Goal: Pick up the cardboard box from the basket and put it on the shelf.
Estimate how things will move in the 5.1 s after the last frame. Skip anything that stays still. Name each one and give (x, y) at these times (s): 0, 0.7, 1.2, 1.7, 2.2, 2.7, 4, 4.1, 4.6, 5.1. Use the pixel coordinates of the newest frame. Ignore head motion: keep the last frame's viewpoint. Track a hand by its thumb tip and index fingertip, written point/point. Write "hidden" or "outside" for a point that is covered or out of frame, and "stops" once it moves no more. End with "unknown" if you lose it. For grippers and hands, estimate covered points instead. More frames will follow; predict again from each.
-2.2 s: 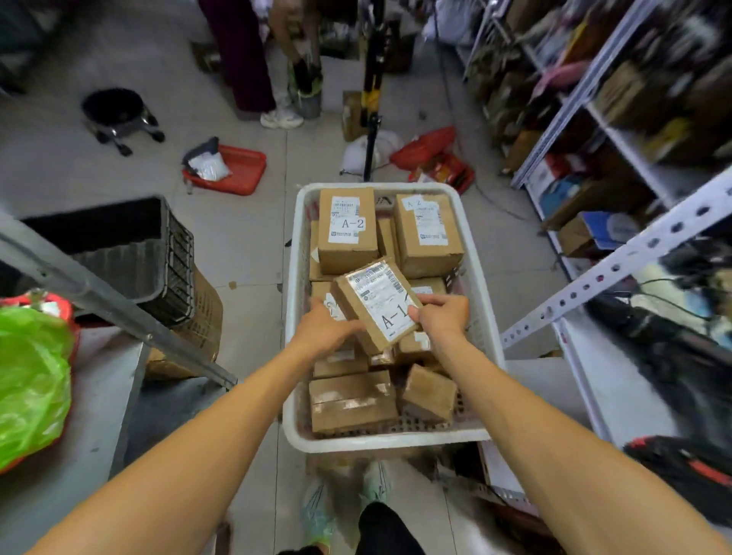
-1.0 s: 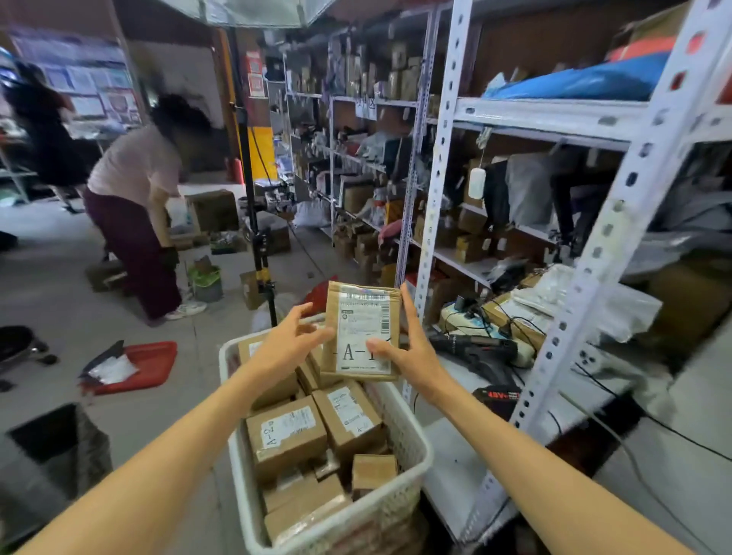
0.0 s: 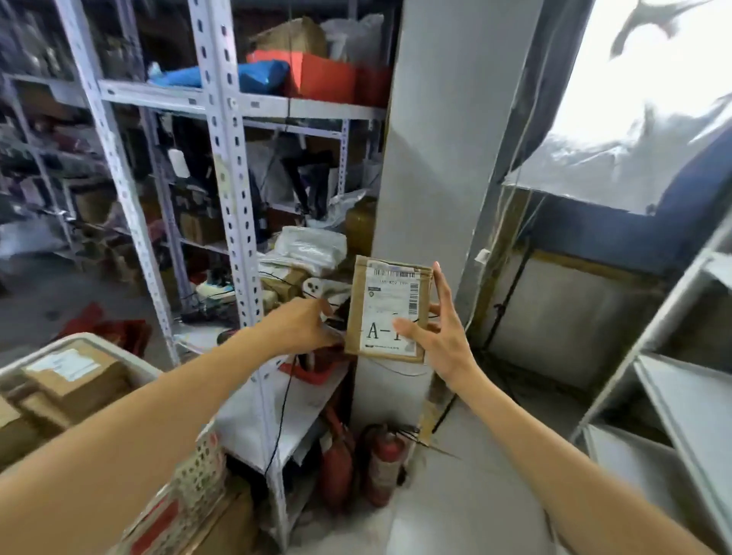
small cardboard box labeled A-1: (389, 309) outside hidden hidden hidden hidden outside outside hidden hidden
left hand: (339, 338)/(330, 316) (618, 325)/(624, 304) outside outside outside outside (672, 380)/(688, 370) (597, 346)/(605, 338) (414, 316)/(411, 305) (197, 402)/(183, 398)
right hand: (393, 321)/(433, 263) outside unknown

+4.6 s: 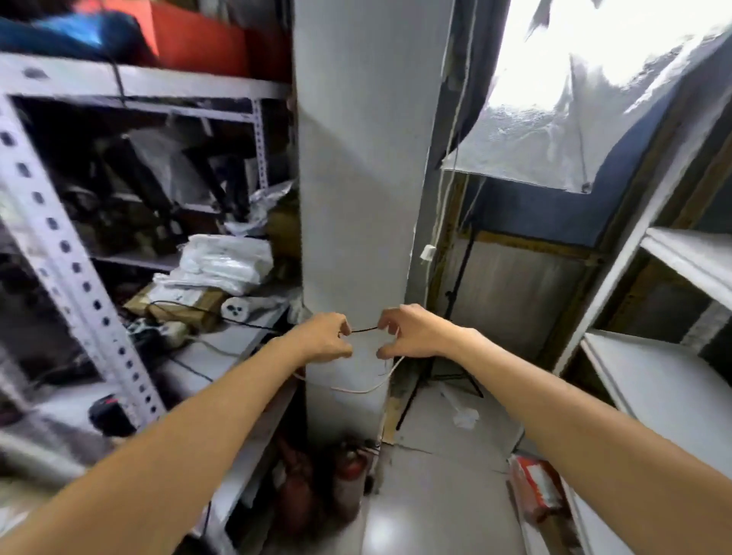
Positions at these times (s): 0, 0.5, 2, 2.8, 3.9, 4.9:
left hand: (352, 351)/(348, 334) (22, 554)/(4, 546) outside outside outside outside
right hand: (375, 355)/(380, 329) (86, 532)/(81, 489) outside outside outside outside

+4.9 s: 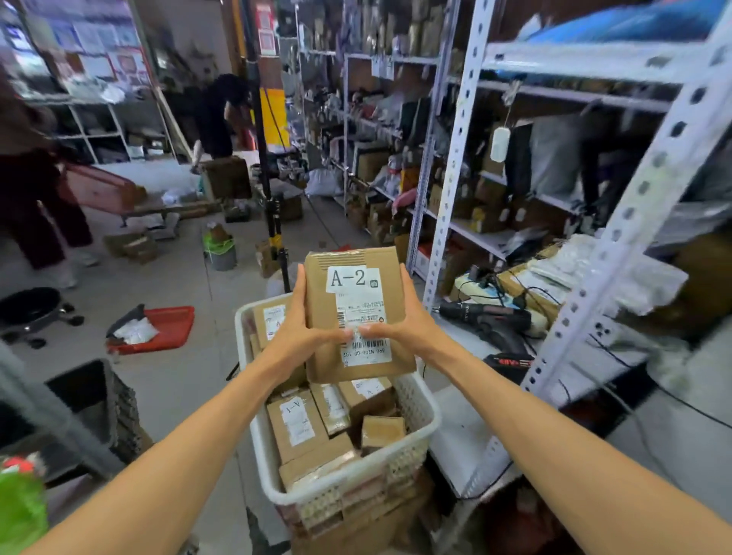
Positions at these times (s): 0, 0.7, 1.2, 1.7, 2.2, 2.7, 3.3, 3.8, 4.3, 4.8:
cardboard box with A-2 at label top: (357, 315) (501, 453) outside hidden hidden hidden hidden hidden hidden hidden
left hand: (361, 337)/(303, 265) (501, 490)/(417, 366) outside unknown
right hand: (358, 336)/(399, 270) (516, 506)/(553, 361) outside unknown

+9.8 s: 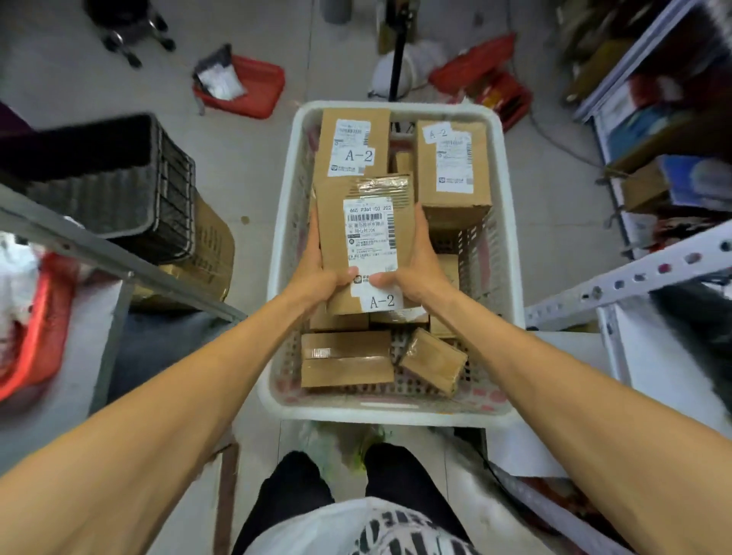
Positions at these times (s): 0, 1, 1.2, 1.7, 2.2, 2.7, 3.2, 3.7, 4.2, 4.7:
cardboard box with A-2 at label bottom: (368, 243) (450, 422) outside hidden hidden hidden hidden hidden hidden hidden
left hand: (357, 276)/(322, 211) (369, 550)/(326, 310) outside unknown
right hand: (369, 283)/(416, 207) outside/(713, 442) outside unknown

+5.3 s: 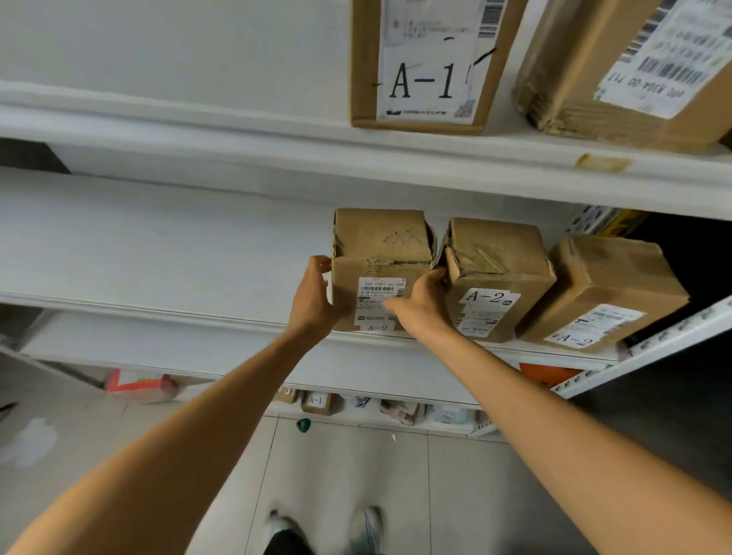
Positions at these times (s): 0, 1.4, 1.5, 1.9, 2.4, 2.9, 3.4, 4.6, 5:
cardboard box with A-2 at label bottom: (381, 272) (374, 368) hidden hidden hidden hidden hidden hidden hidden
left hand: (358, 306)/(331, 266) outside outside unknown
right hand: (389, 297)/(443, 263) outside outside unknown

